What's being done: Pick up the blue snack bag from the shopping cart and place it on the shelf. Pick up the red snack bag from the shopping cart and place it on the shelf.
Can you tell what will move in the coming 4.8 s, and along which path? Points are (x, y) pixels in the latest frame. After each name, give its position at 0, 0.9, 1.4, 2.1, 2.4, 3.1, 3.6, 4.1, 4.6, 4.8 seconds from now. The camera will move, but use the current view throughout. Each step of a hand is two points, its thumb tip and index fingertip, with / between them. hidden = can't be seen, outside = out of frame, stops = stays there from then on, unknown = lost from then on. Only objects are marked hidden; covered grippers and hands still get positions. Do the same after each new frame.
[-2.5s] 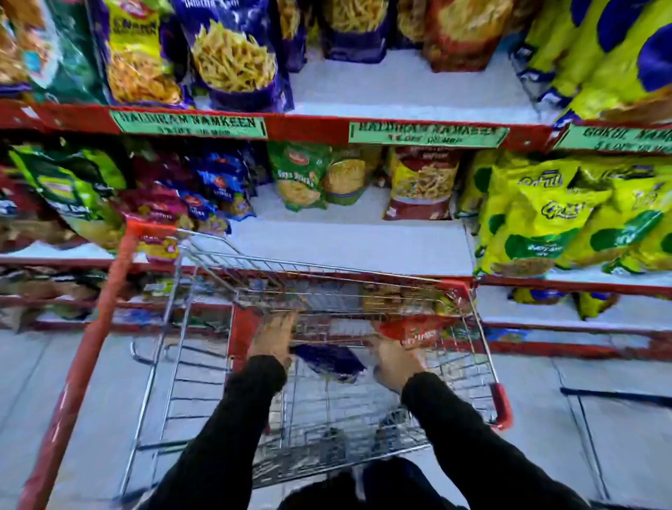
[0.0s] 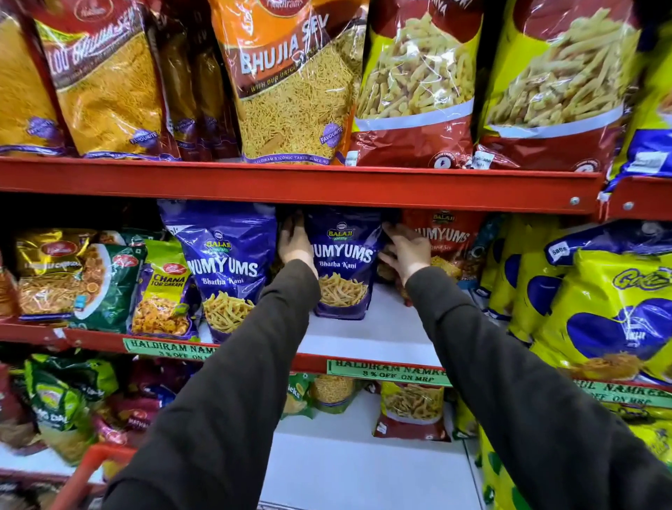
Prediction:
blue Numyums snack bag: (342, 265) (335, 279) (327, 282) stops
red Numyums snack bag: outside outside outside outside outside outside (458, 442) (469, 287) (444, 272) (441, 272)
left hand: (300, 216)/(295, 217) (293, 297)/(297, 298) (295, 336)/(293, 318) outside outside outside (386, 368)/(385, 366) (415, 232)/(415, 233) (404, 235)/(390, 235) (397, 253)/(389, 258)
right hand: (382, 231)/(385, 228) (369, 308)/(363, 307) (382, 344)/(379, 332) unknown

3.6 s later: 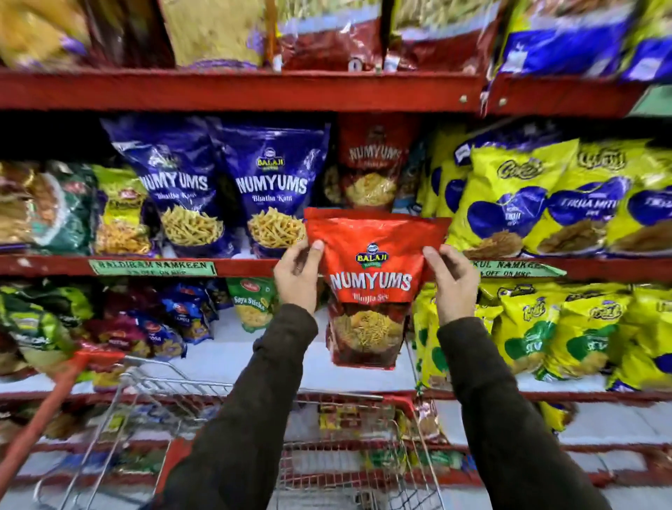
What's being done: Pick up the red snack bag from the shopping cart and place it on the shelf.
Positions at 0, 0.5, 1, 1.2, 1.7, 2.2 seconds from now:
red Numyums snack bag: (371, 287) (389, 181) (377, 178) (375, 179) (375, 183) (379, 190)
left hand: (319, 244)/(318, 242) (344, 137)/(346, 140) (340, 146)/(330, 150) (336, 164)/(332, 174) (345, 195)/(357, 200) (346, 206)/(353, 211)
right hand: (424, 250)/(432, 248) (435, 133)/(434, 134) (411, 148)/(410, 148) (414, 161)/(409, 165) (411, 189)/(396, 197) (413, 203)/(402, 210)

